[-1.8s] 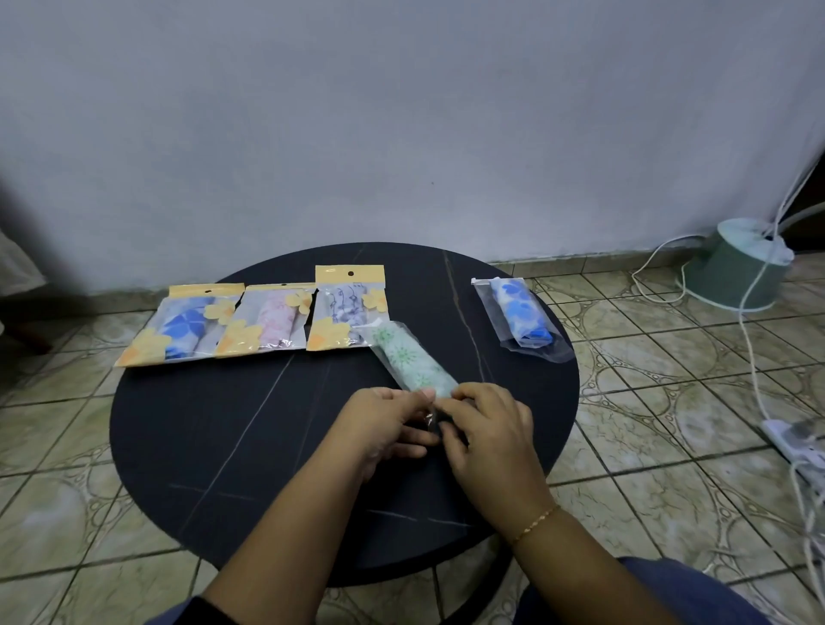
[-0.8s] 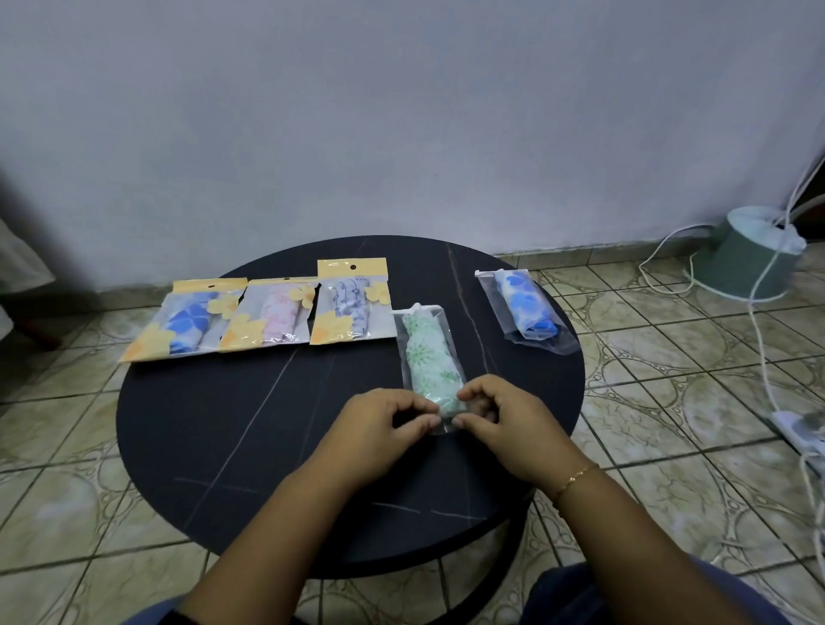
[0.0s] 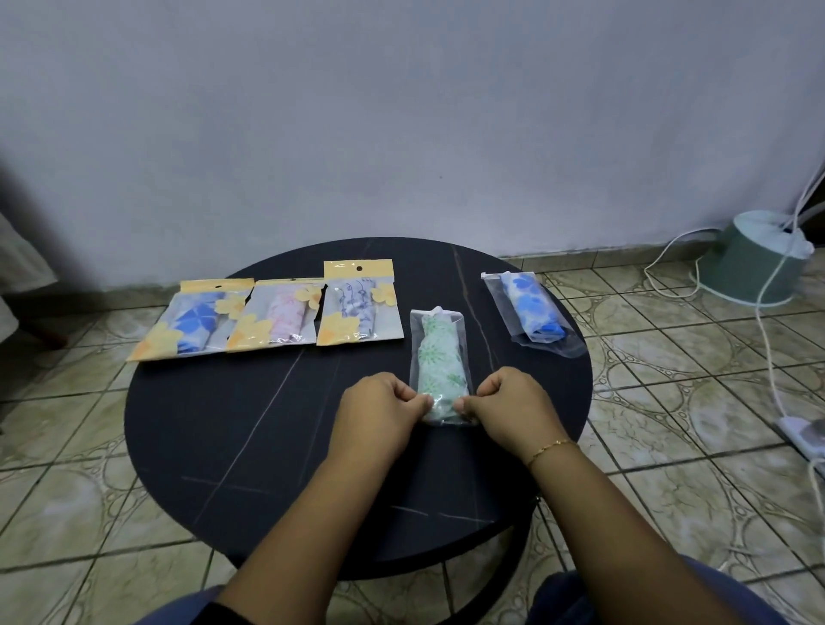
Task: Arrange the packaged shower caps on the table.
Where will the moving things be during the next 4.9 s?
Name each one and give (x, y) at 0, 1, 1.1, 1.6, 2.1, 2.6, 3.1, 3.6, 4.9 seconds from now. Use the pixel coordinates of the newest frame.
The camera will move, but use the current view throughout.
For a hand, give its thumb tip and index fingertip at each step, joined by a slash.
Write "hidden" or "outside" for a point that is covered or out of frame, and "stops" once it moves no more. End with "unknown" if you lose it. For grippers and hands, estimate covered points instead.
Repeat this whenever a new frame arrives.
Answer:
green patterned shower cap in clear packet: (441, 365) (432, 361) (435, 360) (473, 321) (464, 340) (465, 347) (436, 306) (422, 296) (430, 301)
blue floral shower cap in clear packet: (532, 311) (532, 311) (532, 311) (532, 311) (532, 311) (532, 311) (532, 311) (532, 311) (551, 362)
left hand: (429, 393)/(416, 406) (438, 380)/(413, 373) (430, 357)/(421, 373) (473, 386)/(486, 397) (452, 382)/(452, 396) (424, 358)/(418, 351) (392, 350)/(380, 318) (398, 348)/(386, 307) (521, 427)/(519, 423)
right hand: (453, 399)/(481, 402) (431, 435)/(447, 415) (442, 419)/(454, 414) (488, 369)/(481, 368) (491, 373)/(506, 368) (452, 413)/(447, 392) (438, 341)/(430, 330) (428, 325)/(420, 304) (534, 463)/(531, 424)

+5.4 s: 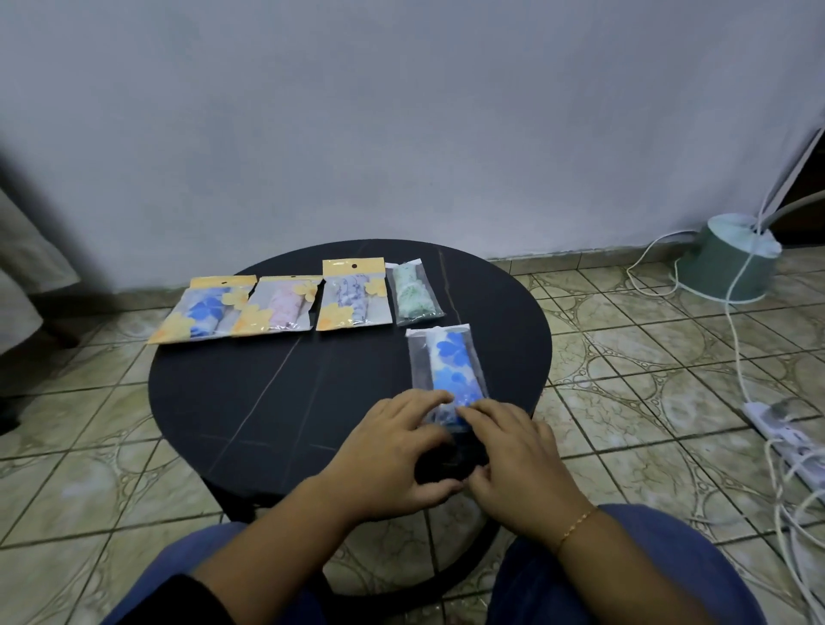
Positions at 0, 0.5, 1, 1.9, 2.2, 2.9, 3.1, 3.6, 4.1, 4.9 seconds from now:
left hand: (460, 482)/(452, 444) (441, 439)/(446, 410) (427, 395)/(424, 416) (440, 406)/(426, 413) (436, 400)/(428, 408) (429, 385)/(409, 390) (428, 383)/(407, 378) (438, 428)/(440, 407) (434, 434)/(437, 414) (440, 418)/(423, 369)
right hand: (470, 461)/(451, 399) (481, 424)/(467, 415) (473, 400)/(473, 401) (474, 405)/(480, 418) (475, 402)/(480, 416) (474, 398)/(495, 374) (461, 414)/(446, 404) (450, 423)/(438, 421) (472, 428)/(464, 413) (473, 413)/(487, 377)

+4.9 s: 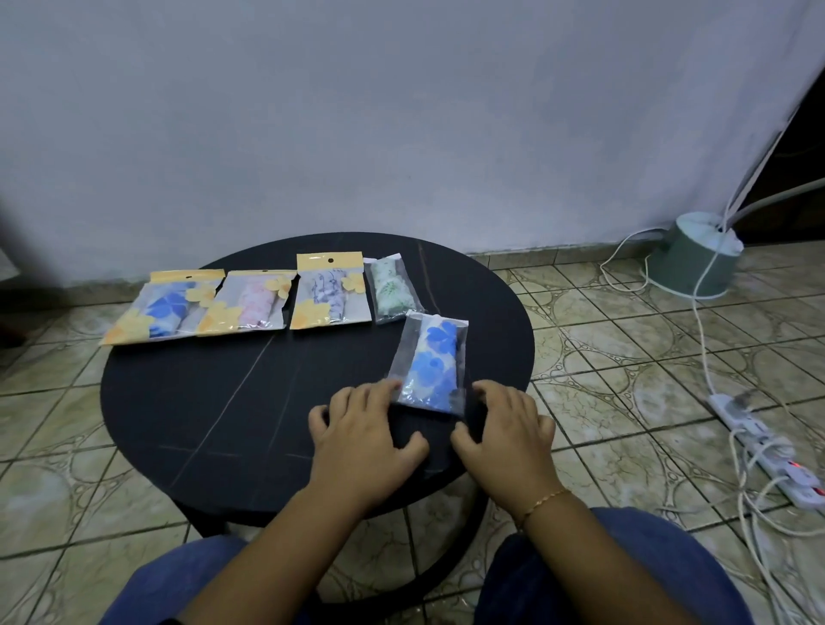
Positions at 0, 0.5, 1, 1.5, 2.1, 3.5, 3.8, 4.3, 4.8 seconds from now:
blue floral shower cap in clear packet: (431, 363) (428, 360) (434, 357) (478, 339) (497, 328) (446, 286) (441, 278) stops
left hand: (422, 422)/(404, 370) (397, 384)/(365, 342) (408, 369)/(410, 374) (469, 360)/(467, 375) (439, 351)/(444, 351) (412, 339)/(411, 325) (409, 330)/(405, 295) (411, 322)/(402, 288) (411, 324)/(404, 290)
right hand: (457, 415)/(470, 378) (448, 418)/(457, 373) (432, 411)/(431, 400) (469, 393)/(470, 376) (518, 347)/(524, 345) (468, 301)/(496, 285) (454, 315)/(445, 293) (453, 312)/(440, 295) (452, 326)/(444, 307)

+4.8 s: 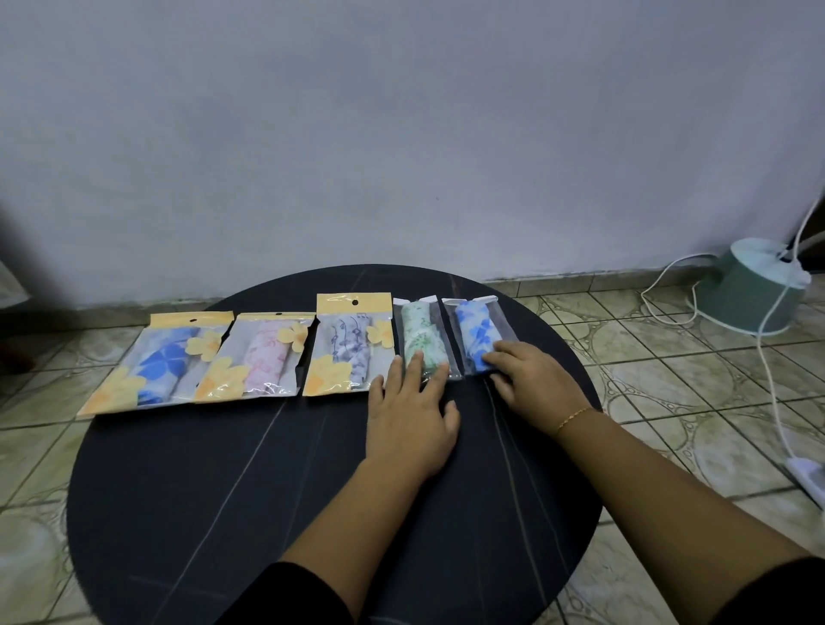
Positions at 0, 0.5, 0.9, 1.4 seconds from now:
blue shower cap in yellow packet: (160, 363) (160, 363) (161, 362) (195, 356)
pink shower cap in yellow packet: (259, 357) (259, 357) (268, 354) (292, 356)
left hand: (451, 393)/(442, 348) (403, 372)/(383, 334) (263, 355)/(229, 338) (289, 353)/(261, 335)
right hand: (497, 389)/(488, 365) (472, 366)/(470, 345) (434, 355)/(441, 331) (444, 355)/(459, 332)

